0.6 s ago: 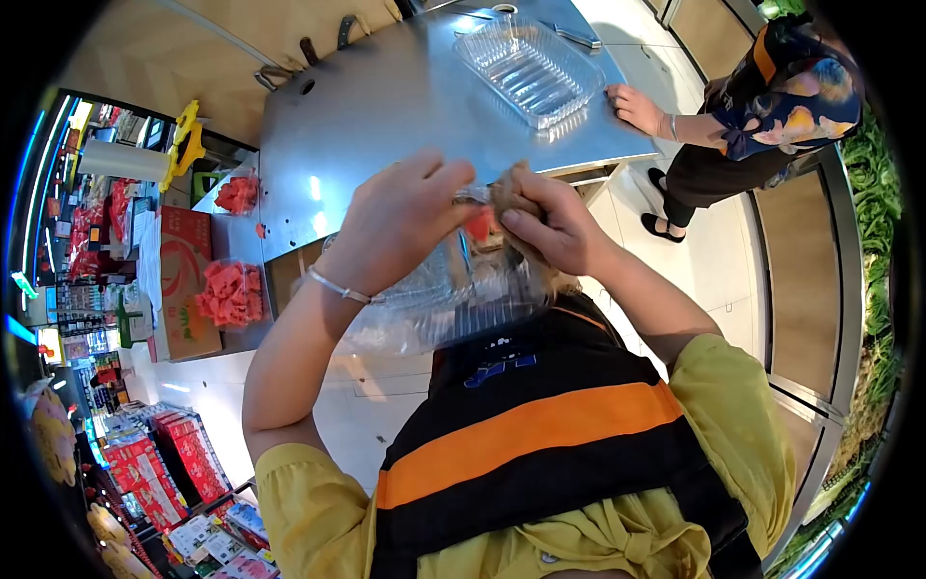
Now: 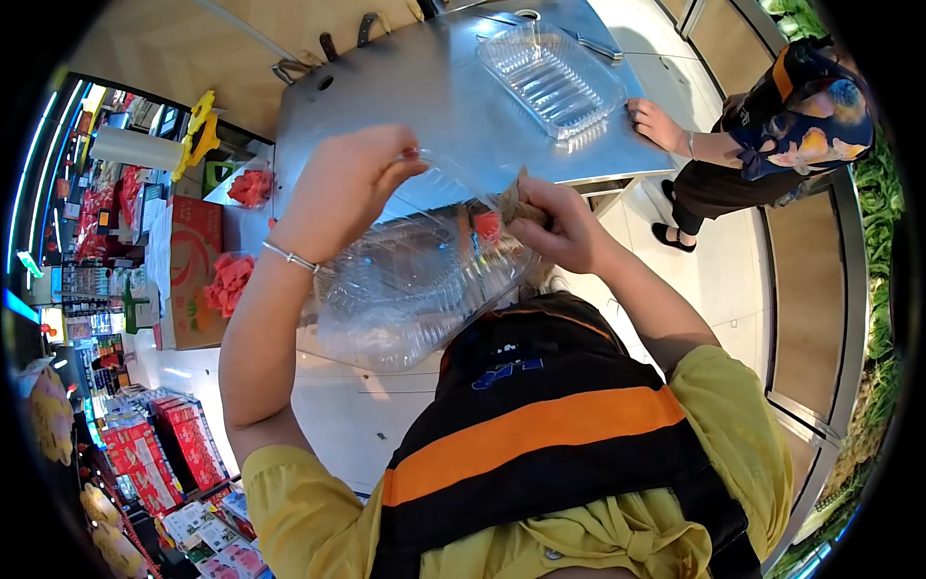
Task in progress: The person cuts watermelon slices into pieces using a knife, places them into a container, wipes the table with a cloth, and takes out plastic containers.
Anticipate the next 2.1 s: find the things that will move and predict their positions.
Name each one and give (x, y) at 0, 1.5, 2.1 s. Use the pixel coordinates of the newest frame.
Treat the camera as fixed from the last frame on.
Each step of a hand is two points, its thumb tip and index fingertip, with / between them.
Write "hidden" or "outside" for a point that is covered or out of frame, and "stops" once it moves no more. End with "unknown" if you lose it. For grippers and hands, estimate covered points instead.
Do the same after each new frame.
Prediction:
clear plastic container: (434, 239) (398, 220) (391, 241)
brown cloth: (517, 207) (417, 132) (463, 182)
left hand: (420, 168)/(405, 154) (390, 169)/(359, 155) (389, 200)/(362, 189)
right hand: (516, 227)/(526, 220) (424, 154)/(427, 134) (453, 187)/(459, 168)

